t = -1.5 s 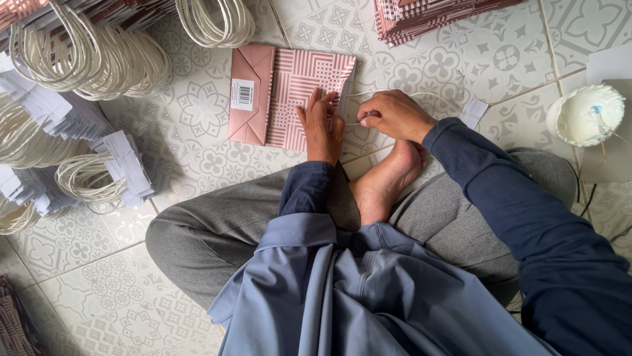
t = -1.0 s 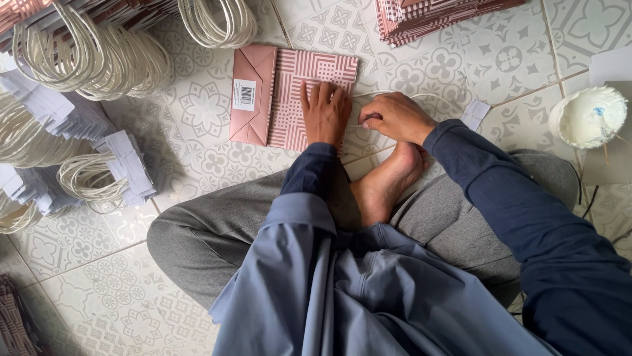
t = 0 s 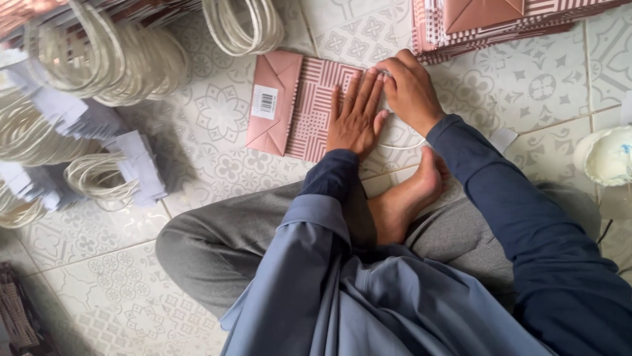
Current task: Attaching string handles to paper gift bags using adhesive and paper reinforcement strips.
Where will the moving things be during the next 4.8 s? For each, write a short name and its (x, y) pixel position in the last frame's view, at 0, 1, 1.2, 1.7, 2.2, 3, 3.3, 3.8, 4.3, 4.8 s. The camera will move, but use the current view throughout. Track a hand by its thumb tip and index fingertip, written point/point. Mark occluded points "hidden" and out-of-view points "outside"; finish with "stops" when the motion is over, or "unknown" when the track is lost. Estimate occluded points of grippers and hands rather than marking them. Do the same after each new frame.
rose-gold patterned paper gift bag: (315, 109) (285, 125) (296, 122) (296, 122) (293, 119) (292, 117) stops
white string handle with paper strip: (403, 133) (380, 146) (376, 139) (376, 139) (350, 130) (341, 132) (341, 132) (348, 132) (352, 132) (353, 132)
white string handle with paper strip: (498, 137) (498, 137) (498, 137) (493, 145) (448, 141) (369, 127) (367, 124) (364, 133) stops
left hand: (388, 112)/(381, 78) (287, 204)/(269, 184) (332, 202)/(315, 180) (359, 151)/(324, 119) (329, 145)/(323, 119) (321, 145)/(313, 118) (322, 144)/(313, 118) (328, 143)/(319, 118) stops
right hand: (392, 77)/(379, 68) (331, 192)/(321, 181) (376, 163)/(374, 151) (480, 120)/(481, 132) (485, 144)/(480, 132) (389, 113)/(382, 113) (385, 110)/(380, 110) (389, 115)/(373, 118) stops

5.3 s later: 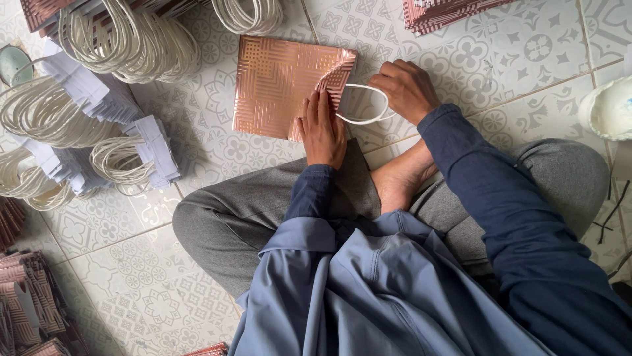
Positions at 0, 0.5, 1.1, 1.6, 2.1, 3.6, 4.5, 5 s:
rose-gold patterned paper gift bag: (293, 89) (294, 90) (294, 86) (294, 86) (294, 86) (278, 125) outside outside
white string handle with paper strip: (363, 104) (373, 103) (373, 103) (377, 103) (379, 99) (374, 142) outside outside
white string handle with paper strip: (369, 103) (374, 104) (375, 101) (377, 106) (379, 100) (374, 145) (246, 0) outside
left hand: (335, 119)/(324, 90) (329, 77)/(333, 52) (349, 52)/(338, 26) (352, 52)/(340, 28) (354, 52)/(341, 28) (299, 178)/(266, 172) outside outside
right hand: (388, 78)/(374, 85) (389, 89)/(375, 84) (374, 78)/(370, 79) (396, 100)/(399, 96) (393, 80)/(403, 67) (344, 105)/(346, 82) outside outside

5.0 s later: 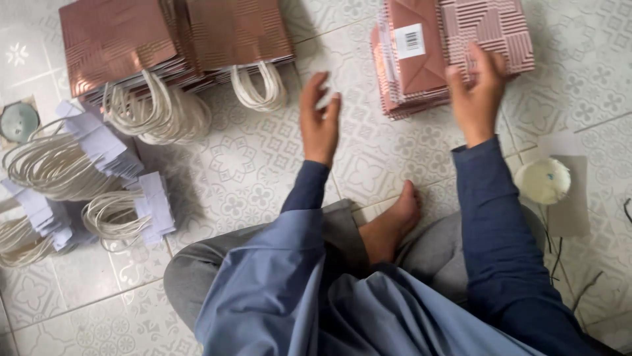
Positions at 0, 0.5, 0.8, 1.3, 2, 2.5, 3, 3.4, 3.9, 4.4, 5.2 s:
pink patterned paper gift bag with barcode: (459, 40) (451, 48) (465, 46) (315, 147) (323, 144) (315, 150) stops
white string handle with paper strip: hidden hidden hidden hidden hidden hidden (146, 207) (151, 202) (331, 167) (419, 139) (414, 140)
white string handle with paper strip: hidden hidden hidden hidden hidden hidden hidden (149, 208) (331, 173) (417, 145) (417, 145)
thin glue applicator stick: (549, 188) (549, 188) (549, 188) (549, 188) (549, 188) (549, 188) (549, 188) (549, 188) (549, 188) (549, 188) (564, 187)
left hand: (337, 96)/(323, 76) (405, 86)/(393, 71) (402, 83)/(396, 68) (267, 204)/(255, 179) (193, 204)/(172, 195) (116, 226)/(92, 233) (97, 238)/(82, 240) (82, 240)/(81, 241) (297, 187)/(304, 179) (396, 143)/(378, 121) (407, 162)/(413, 153)
right hand: (455, 69)/(468, 44) (511, 66)/(539, 49) (550, 60)/(581, 34) (380, 165)/(382, 153) (362, 183)/(375, 165) (205, 240)/(189, 215) (159, 228)/(157, 208) (158, 226)/(160, 193) (357, 190)/(354, 180) (594, 197)/(607, 184) (591, 199)/(594, 194)

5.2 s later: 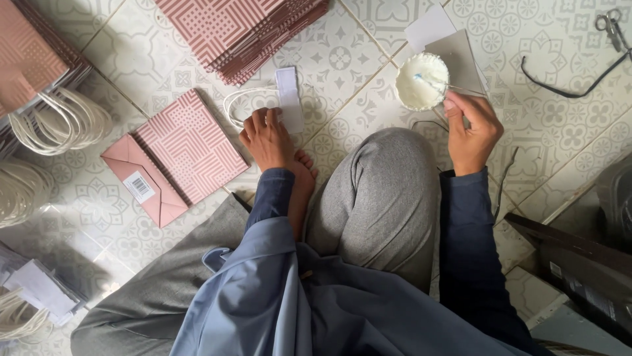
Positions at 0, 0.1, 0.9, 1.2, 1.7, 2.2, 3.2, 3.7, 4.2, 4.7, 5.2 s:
white string handle with paper strip: (269, 103) (270, 105) (271, 106) (272, 107) (273, 107) (276, 106) (275, 107) (331, 80) (357, 78) stops
white string handle with paper strip: (268, 106) (268, 106) (268, 106) (268, 106) (268, 106) (268, 106) (268, 106) (268, 106) (276, 107) (274, 115) (270, 122)
thin glue applicator stick: (437, 86) (430, 92) (302, 91) (301, 86) (306, 91) (307, 130) (301, 69) (374, 32) (445, 90) (457, 80) (304, 98)
left hand: (279, 128)/(277, 116) (280, 127)/(278, 119) (278, 122)/(278, 121) (280, 120)/(279, 122) (282, 122)/(281, 126) (282, 123)/(282, 125) (281, 122)/(279, 121) (323, 106)/(329, 99) (276, 129)/(275, 120) (276, 132)/(270, 129) (267, 134)/(266, 133)
right hand: (450, 97)/(449, 91) (440, 100)/(438, 93) (293, 79)/(295, 81) (294, 87)/(291, 88) (298, 83)/(293, 83) (299, 130)/(294, 133) (297, 62)/(294, 64) (407, 55)/(402, 45) (465, 93)/(462, 88) (481, 88)/(471, 81) (292, 86)/(293, 89)

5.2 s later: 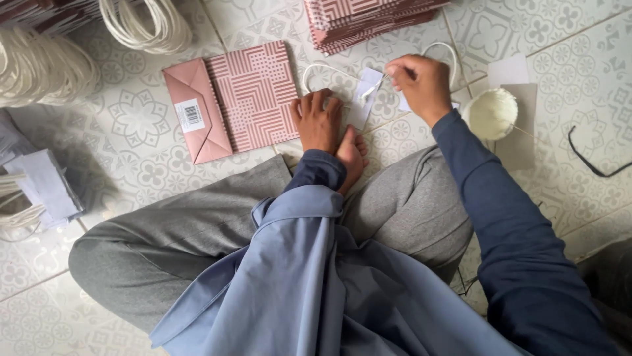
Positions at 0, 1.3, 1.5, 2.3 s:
thin glue applicator stick: (377, 86) (367, 114) (368, 107) (519, 129)
right hand: (391, 66)/(389, 70) (375, 111)/(368, 112) (382, 94)/(377, 93) (536, 134)/(539, 123)

